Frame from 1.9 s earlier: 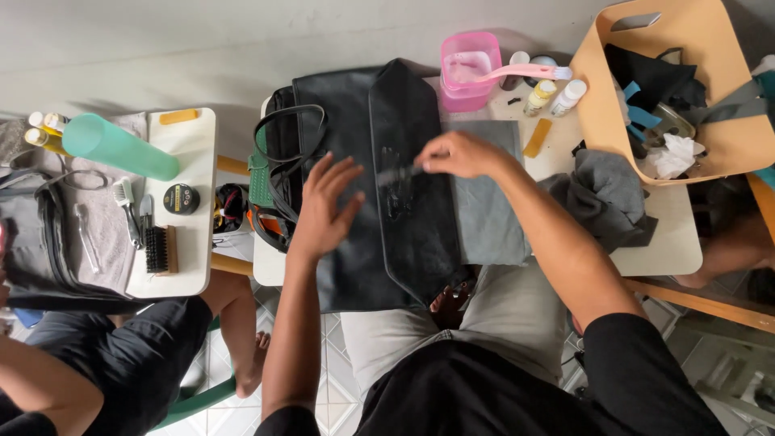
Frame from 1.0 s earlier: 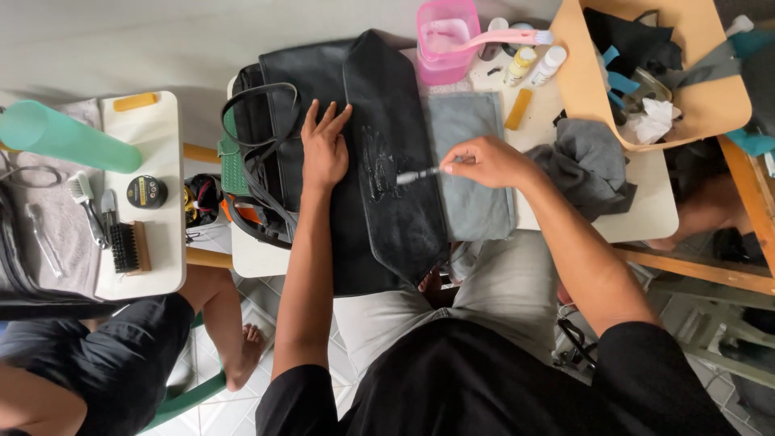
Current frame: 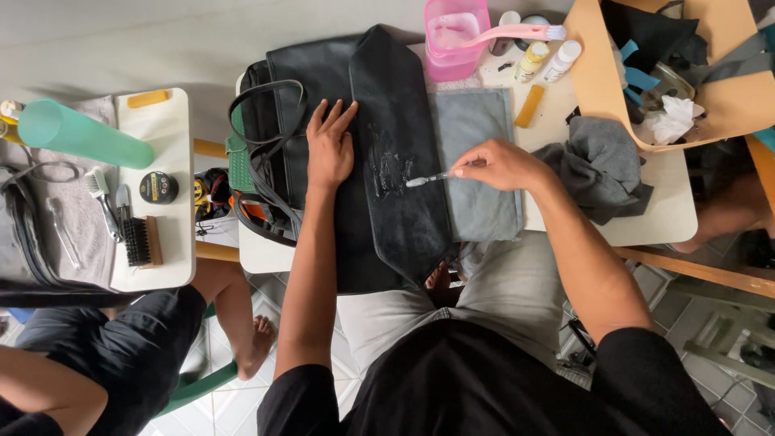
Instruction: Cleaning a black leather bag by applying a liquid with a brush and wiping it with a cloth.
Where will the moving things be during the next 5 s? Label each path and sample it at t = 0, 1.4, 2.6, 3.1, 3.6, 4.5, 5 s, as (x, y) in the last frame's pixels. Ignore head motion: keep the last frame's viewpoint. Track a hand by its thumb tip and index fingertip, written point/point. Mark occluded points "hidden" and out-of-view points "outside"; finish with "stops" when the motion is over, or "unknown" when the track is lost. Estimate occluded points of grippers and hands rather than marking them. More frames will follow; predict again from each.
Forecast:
clear toothbrush: (438, 177) (439, 167) (448, 176) (449, 163) (452, 182) (464, 46) (463, 51)
left hand: (346, 137)/(357, 103) (356, 137)/(356, 106) (340, 128)/(345, 110) outside unknown
right hand: (458, 174)/(455, 170) (461, 171)/(460, 170) (466, 182)/(468, 181) (466, 178)/(468, 182) (473, 183)/(474, 186) (477, 56)/(471, 50) (483, 64)/(472, 61)

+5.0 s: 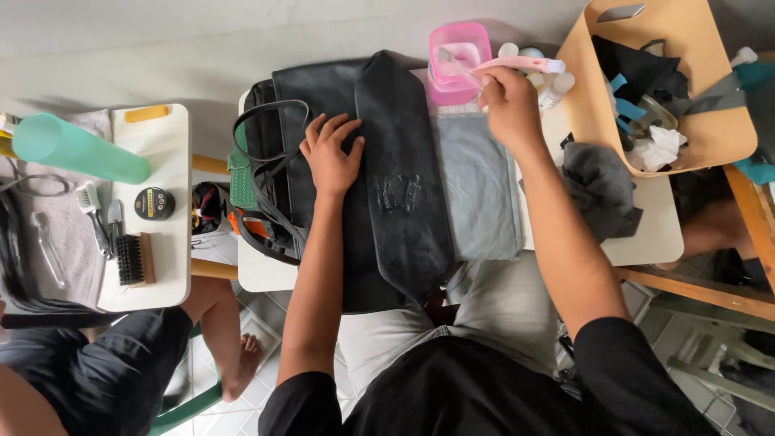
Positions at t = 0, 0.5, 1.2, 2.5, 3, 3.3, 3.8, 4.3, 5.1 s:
clear toothbrush: (466, 73) (461, 185) (437, 222) (453, 265) (450, 225) (463, 275) (477, 80) (472, 67) (472, 67)
dark gray cloth: (599, 190) (599, 190) (599, 190) (599, 190) (599, 190) (599, 190) (599, 190) (578, 186) (387, 161)
right hand: (486, 85)/(475, 82) (472, 203)/(462, 193) (453, 235)/(445, 227) (471, 275)/(459, 265) (465, 242)/(457, 233) (481, 286)/(472, 276) (494, 111)/(493, 76) (565, 206)/(614, 169) (397, 183)/(381, 142)

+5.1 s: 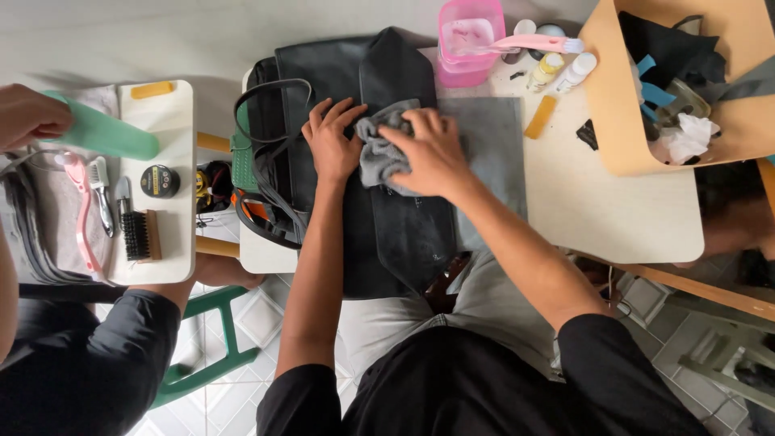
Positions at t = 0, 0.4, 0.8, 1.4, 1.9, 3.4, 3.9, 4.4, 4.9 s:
black leather tote bag: (367, 165) (367, 165) (367, 165) (367, 165) (367, 165) (349, 138) (367, 208) (453, 276) (442, 294)
dark gray cloth: (390, 148) (386, 180) (397, 270) (402, 215) (594, 210) (611, 210) stops
left hand: (359, 126)/(365, 107) (363, 123)/(363, 110) (366, 123)/(366, 109) (366, 122)/(365, 107) (361, 122)/(361, 110) (430, 221)/(422, 227) (516, 360)/(487, 294) (382, 263)/(377, 227) (331, 269)/(317, 287)
right hand: (401, 171)/(386, 127) (404, 216)/(389, 187) (405, 321)/(403, 282) (428, 256)/(416, 227) (594, 236)/(613, 204) (416, 311)/(479, 208) (540, 358)/(504, 216) (563, 346)/(475, 257) (615, 273)/(515, 267)

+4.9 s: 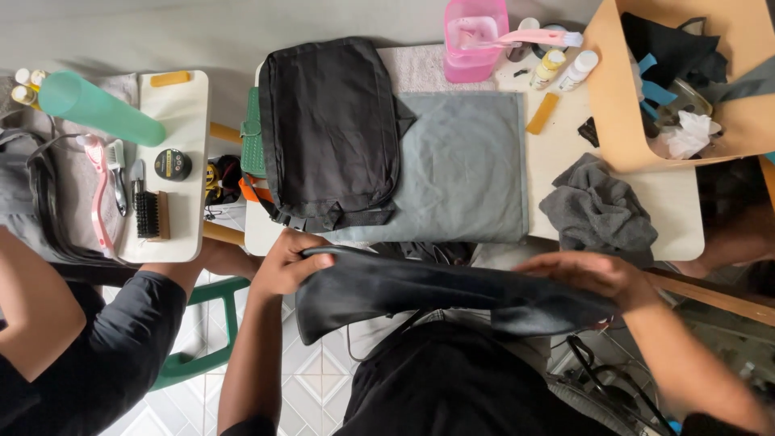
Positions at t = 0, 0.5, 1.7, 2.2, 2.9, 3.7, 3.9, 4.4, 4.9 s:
black leather tote bag: (442, 291) (440, 259) (422, 180) (422, 178) (429, 180) stops
clear toothbrush: (488, 44) (488, 44) (488, 44) (488, 44) (488, 44) (484, 37) (492, 40) (484, 49) (496, 58)
left hand: (333, 258)/(319, 275) (299, 215)/(297, 232) (410, 182)/(386, 104) (400, 166)/(372, 105) (297, 171)/(276, 164) (314, 234)/(312, 200) (311, 224)/(315, 191) (295, 222)/(321, 197) (291, 223)/(323, 190)
right hand: (613, 270)/(515, 264) (583, 245)/(581, 231) (445, 186)/(454, 114) (446, 182)/(454, 117) (515, 47)/(523, 36) (505, 37)/(507, 29) (512, 41)/(517, 38) (499, 61)/(496, 51) (502, 81)/(493, 71)

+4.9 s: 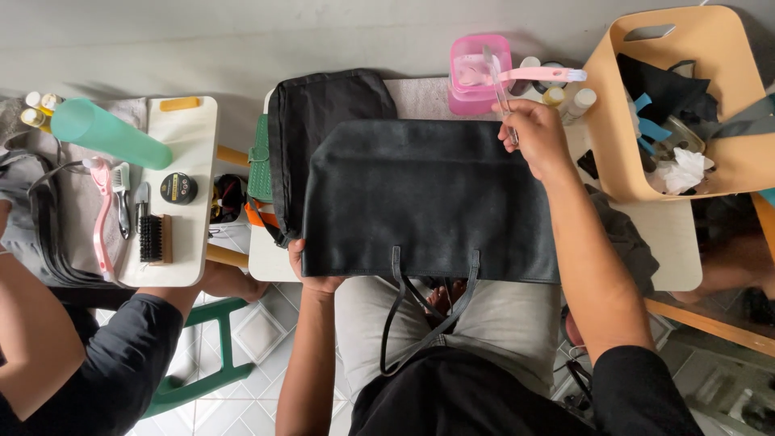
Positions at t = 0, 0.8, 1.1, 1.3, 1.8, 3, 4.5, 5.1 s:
black leather tote bag: (432, 201) (444, 198) stops
clear toothbrush: (500, 94) (380, 212) (366, 229) (362, 244) (376, 227) (366, 253) (351, 232) (334, 260)
left hand: (295, 247)/(328, 215) (296, 247)/(329, 219) (299, 249)/(331, 222) (299, 249)/(332, 224) (300, 249)/(333, 226) (300, 248)/(332, 223) (282, 248)/(328, 218) (279, 244)/(327, 217)
right hand: (505, 116)/(497, 106) (409, 225)/(393, 217) (389, 239)/(371, 225) (388, 250)/(368, 239) (395, 245)/(377, 234) (392, 256)/(376, 246) (372, 247)/(355, 239) (359, 252)/(340, 249)

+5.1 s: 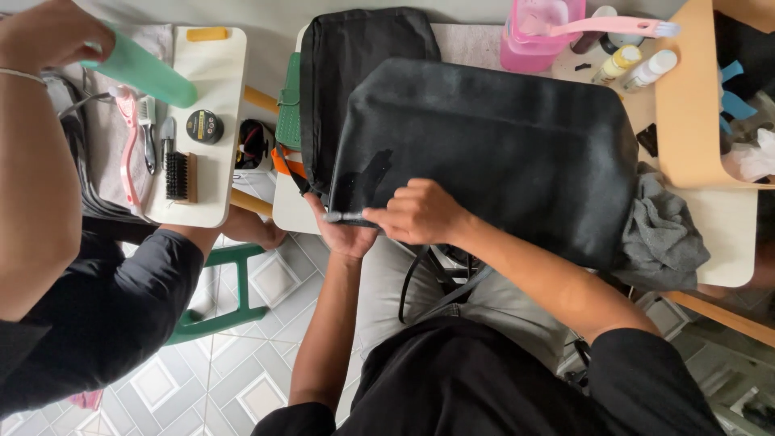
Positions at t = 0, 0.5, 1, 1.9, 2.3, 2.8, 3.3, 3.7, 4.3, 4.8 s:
black leather tote bag: (484, 160) (482, 158) (484, 155) (473, 163) (468, 162) (467, 156) (479, 162) stops
clear toothbrush: (357, 217) (377, 218) (407, 166) (525, 24) (542, 20) (560, 30) (398, 125) (395, 160) (386, 180) (396, 191)
left hand: (300, 196)/(351, 171) (294, 204)/(348, 168) (323, 227)/(348, 173) (322, 222)/(348, 176) (320, 218)/(349, 174) (306, 205)/(341, 160) (319, 149)/(352, 140) (317, 148)/(342, 147) (327, 142)/(342, 150) (330, 144)/(344, 153)
right hand: (383, 211)/(364, 206) (404, 217)/(383, 208) (425, 186)/(412, 175) (540, 32)/(536, 53) (561, 32)/(548, 28) (580, 44)/(563, 46) (427, 126)/(415, 121) (418, 155)/(413, 152) (408, 187)/(402, 187) (415, 209)/(402, 203)

